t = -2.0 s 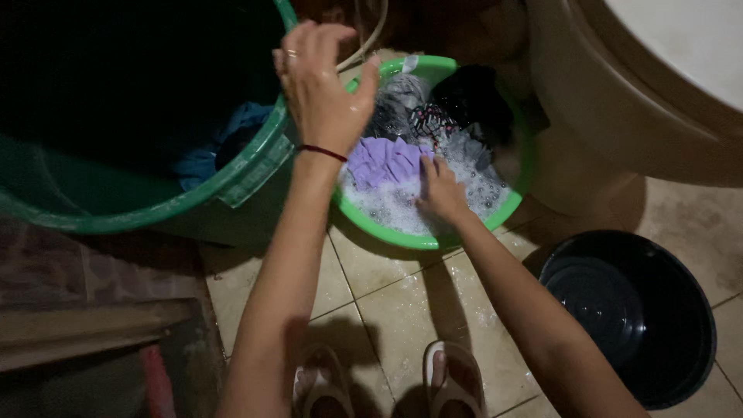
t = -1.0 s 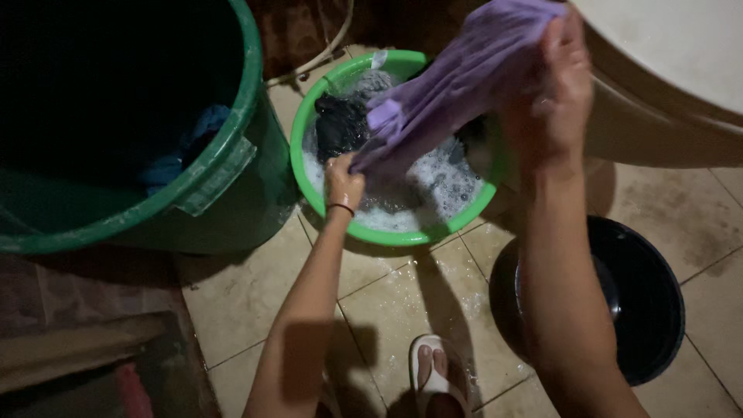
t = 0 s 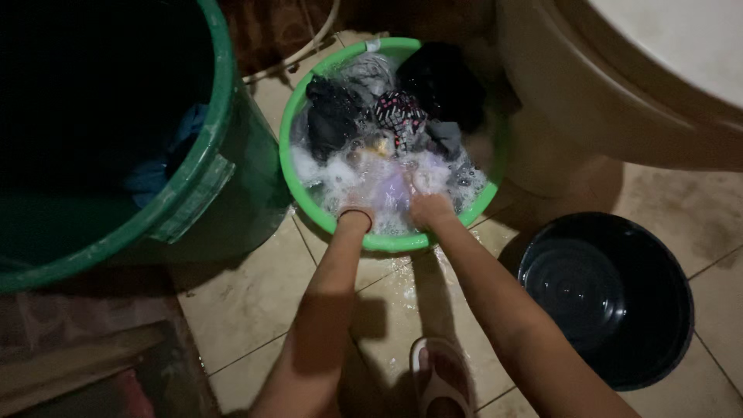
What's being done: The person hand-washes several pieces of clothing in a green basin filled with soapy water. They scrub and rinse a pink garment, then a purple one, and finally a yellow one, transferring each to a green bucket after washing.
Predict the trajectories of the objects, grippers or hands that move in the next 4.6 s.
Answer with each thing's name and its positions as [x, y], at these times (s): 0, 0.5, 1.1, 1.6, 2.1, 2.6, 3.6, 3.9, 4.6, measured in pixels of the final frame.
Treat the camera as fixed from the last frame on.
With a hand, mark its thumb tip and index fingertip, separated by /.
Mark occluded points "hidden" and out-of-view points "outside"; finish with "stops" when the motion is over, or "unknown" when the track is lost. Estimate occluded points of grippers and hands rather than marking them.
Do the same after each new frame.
purple garment: [392, 186] [357, 185] [416, 189] [396, 187] [384, 179] [365, 205] [383, 170] [375, 176] [369, 200]
yellow garment: [378, 149] [392, 160] [378, 177] [388, 260] stops
left hand: [376, 213]/[365, 194] [344, 164]/[368, 158] [397, 166]/[414, 168] [379, 212]/[364, 184] [334, 166]/[334, 162] [362, 168]/[380, 161] [380, 205]/[362, 161] [340, 169]/[335, 154] [373, 159]/[387, 157]
right hand: [413, 211]/[418, 202] [359, 190]/[354, 163] [419, 156]/[427, 158] [395, 215]/[397, 163] [401, 179]/[408, 163] [359, 171]/[363, 173] [396, 216]/[402, 172] [409, 182]/[423, 168] [366, 154]/[375, 165]

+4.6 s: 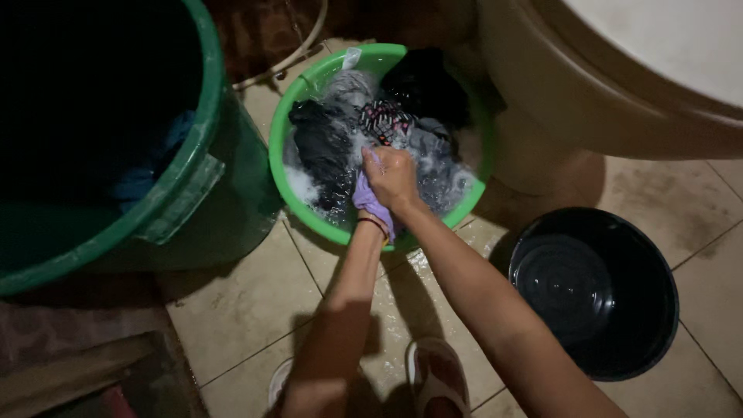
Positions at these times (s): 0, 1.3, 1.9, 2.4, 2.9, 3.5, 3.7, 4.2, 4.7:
purple garment: [369, 197] [381, 179] [422, 179] [387, 169] [400, 176] [370, 181] [378, 185] [388, 165] [391, 185]
left hand: [372, 159]/[387, 157] [361, 153]/[375, 145] [403, 147]/[402, 142] [394, 210]/[373, 197] [392, 174]/[379, 181] [370, 158]/[391, 156] [381, 159]/[403, 159] [390, 187]/[363, 159] [381, 181]/[375, 175]
right hand: [366, 150]/[375, 162] [364, 174]/[360, 178] [451, 157]/[469, 149] [404, 206]/[412, 169] [405, 186]/[429, 153] [369, 190]/[370, 176] [385, 170]/[386, 164] [409, 170]/[423, 137] [417, 190]/[415, 176]

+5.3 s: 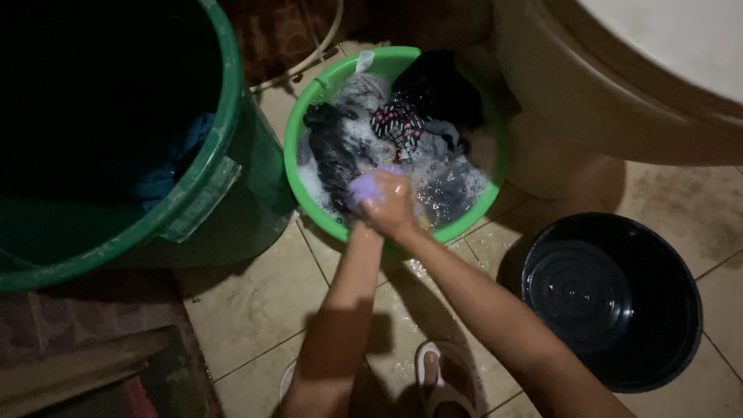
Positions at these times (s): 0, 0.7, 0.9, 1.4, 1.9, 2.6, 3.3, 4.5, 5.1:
purple garment: [368, 186] [382, 166] [383, 174] [396, 167] [383, 179] [395, 178] [395, 163] [391, 182] [369, 186]
left hand: [374, 163]/[392, 157] [377, 199]/[362, 162] [379, 199]/[363, 167] [344, 137]/[371, 137] [379, 172]/[394, 174] [392, 215]/[371, 184] [364, 158]/[389, 163] [373, 180]/[367, 182] [357, 170]/[377, 168]
right hand: [365, 190]/[367, 184] [386, 209]/[391, 160] [399, 219]/[398, 166] [436, 160]/[420, 156] [400, 159]/[390, 155] [390, 219]/[394, 172] [393, 180]/[403, 147] [408, 203]/[407, 197] [350, 189]/[347, 188]

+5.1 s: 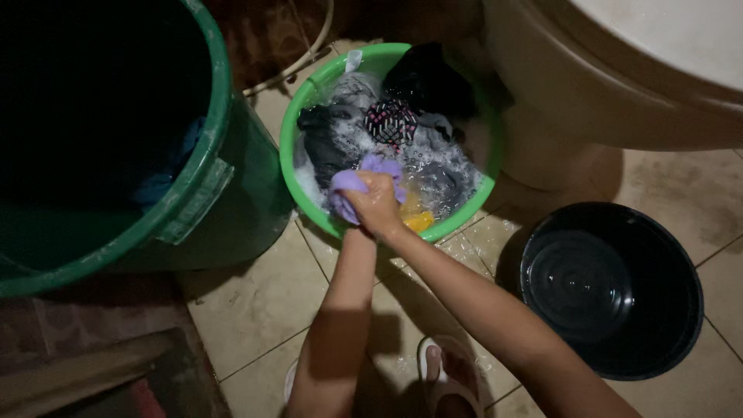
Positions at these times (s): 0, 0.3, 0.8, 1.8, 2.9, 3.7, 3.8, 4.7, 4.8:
purple garment: [362, 186] [380, 191] [375, 183] [384, 159] [398, 156] [293, 131] [213, 99] [170, 164] [170, 164]
yellow garment: [416, 215] [416, 215] [416, 215] [416, 215] [416, 215] [416, 215] [416, 215] [416, 215] [376, 229]
left hand: [351, 170]/[370, 168] [374, 175]/[389, 176] [370, 203]/[366, 184] [351, 134]/[359, 129] [381, 144]/[385, 144] [250, 114]/[251, 107] [144, 101]/[138, 77] [355, 149]/[353, 133] [370, 202]/[374, 179]
right hand: [343, 189]/[340, 188] [372, 156]/[380, 167] [386, 210]/[384, 175] [389, 175]/[407, 138] [394, 153]/[401, 163] [326, 123]/[322, 80] [290, 93]/[276, 34] [378, 196]/[376, 191] [396, 228]/[401, 217]

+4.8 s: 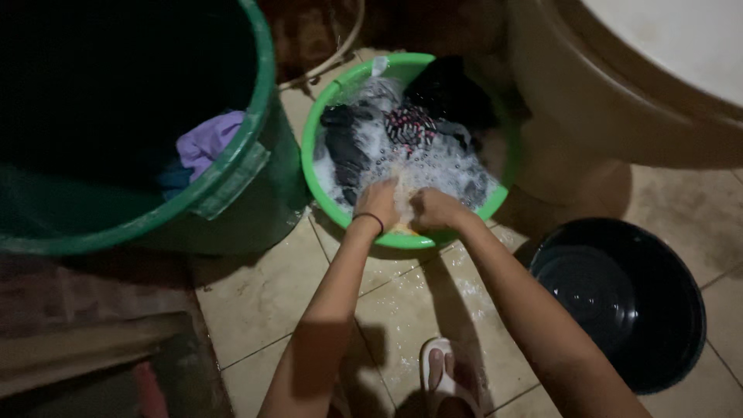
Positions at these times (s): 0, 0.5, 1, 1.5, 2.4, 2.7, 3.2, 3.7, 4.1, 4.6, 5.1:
yellow garment: [403, 217] [413, 202] [443, 157] [452, 188] [403, 181] [433, 174] [433, 161] [450, 175] [437, 172] [412, 182] [431, 177]
left hand: [392, 196]/[397, 175] [385, 213]/[382, 188] [374, 170]/[379, 166] [393, 199]/[393, 188] [413, 179]/[408, 177] [409, 166]/[411, 179] [392, 189]/[382, 163] [386, 197]/[385, 187] [383, 205]/[381, 185] [394, 169]/[401, 163] [400, 163]/[415, 162]
right hand: [413, 224]/[419, 215] [411, 186]/[417, 187] [485, 96]/[485, 105] [412, 219]/[420, 187] [378, 180]/[377, 168] [435, 143]/[436, 149] [460, 157]/[468, 147] [426, 204]/[421, 183] [461, 169]/[457, 158] [386, 193]/[379, 182] [443, 137]/[443, 143]

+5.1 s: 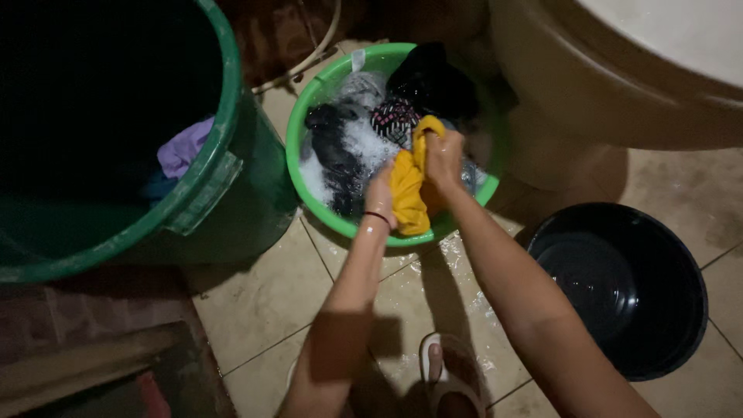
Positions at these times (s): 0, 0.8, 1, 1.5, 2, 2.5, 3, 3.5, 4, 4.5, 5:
yellow garment: [411, 180] [388, 185] [380, 184] [398, 162] [386, 188] [382, 167] [386, 171] [391, 133] [375, 185] [408, 178] [396, 179]
left hand: [387, 162]/[403, 160] [382, 194]/[380, 184] [367, 159]/[374, 155] [334, 140]/[363, 127] [380, 171]/[394, 162] [375, 175]/[358, 164] [379, 194]/[361, 170] [388, 131]/[385, 99] [366, 157]/[379, 149] [391, 178]/[398, 173] [395, 204]/[374, 168]
right hand: [429, 133]/[430, 139] [403, 212]/[409, 179] [402, 199]/[411, 159] [419, 171]/[410, 153] [371, 163]/[374, 155] [409, 164]/[422, 126] [401, 214]/[398, 187] [407, 191]/[423, 154] [351, 209]/[351, 190] [410, 149]/[410, 146] [424, 187]/[423, 153]

